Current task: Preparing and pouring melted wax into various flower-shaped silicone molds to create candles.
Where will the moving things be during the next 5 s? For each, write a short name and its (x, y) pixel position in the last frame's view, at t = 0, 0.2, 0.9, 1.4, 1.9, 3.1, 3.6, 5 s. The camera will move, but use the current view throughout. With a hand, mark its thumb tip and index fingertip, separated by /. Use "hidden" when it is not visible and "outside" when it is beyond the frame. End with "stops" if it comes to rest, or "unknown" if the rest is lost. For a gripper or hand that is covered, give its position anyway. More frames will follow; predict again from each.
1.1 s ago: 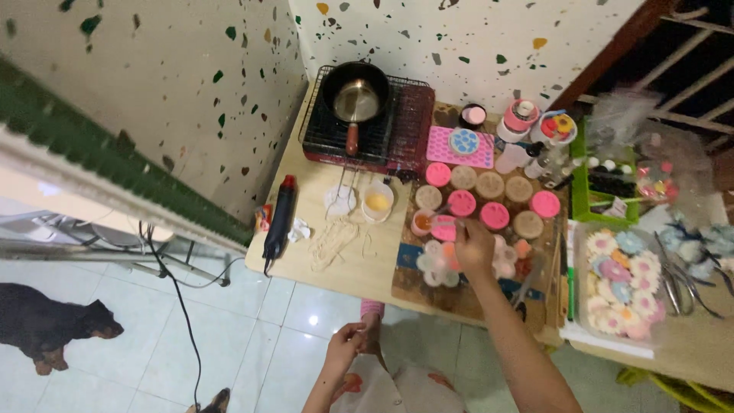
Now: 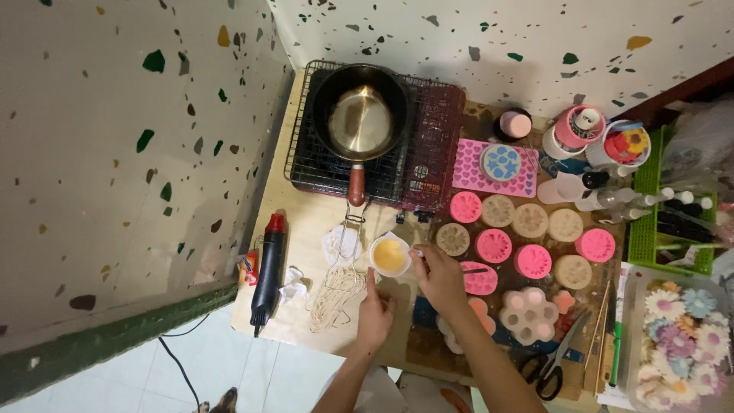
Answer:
clear plastic pipette: (407, 252) (411, 251) (507, 239) (522, 214) (519, 216) (513, 216) (513, 220) (548, 227)
left hand: (392, 299)/(366, 267) (390, 302)/(366, 270) (404, 328)/(399, 306) (392, 334)/(381, 310) (380, 313)/(364, 295) stops
right hand: (413, 254)/(417, 249) (412, 253)/(417, 246) (530, 241)/(518, 236) (537, 217)/(530, 211) (526, 218)/(522, 213) (514, 217)/(514, 211) (515, 222)/(515, 215) (551, 228)/(554, 221)

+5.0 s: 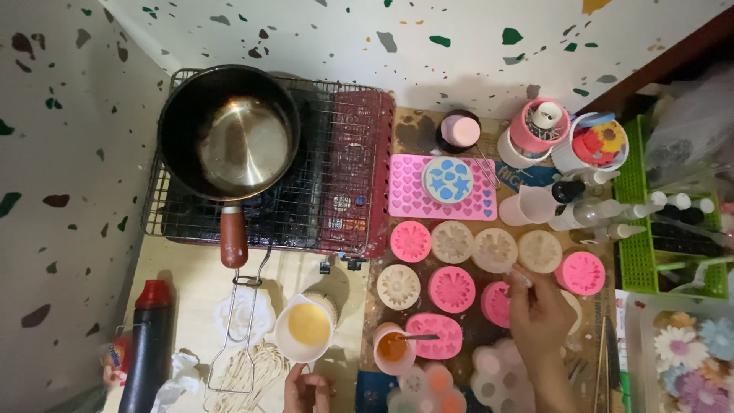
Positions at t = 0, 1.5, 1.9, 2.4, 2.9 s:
clear plastic pipette: (512, 272) (321, 338) (388, 325) (534, 273) (511, 269)
left hand: (321, 381)/(301, 362) (331, 373)/(292, 338) (330, 386)/(293, 360) (327, 394)/(296, 369) (329, 389)/(300, 369)
right hand: (516, 273)/(518, 263) (327, 350)/(329, 331) (422, 330)/(413, 315) (556, 280)/(547, 271) (528, 276)/(524, 267)

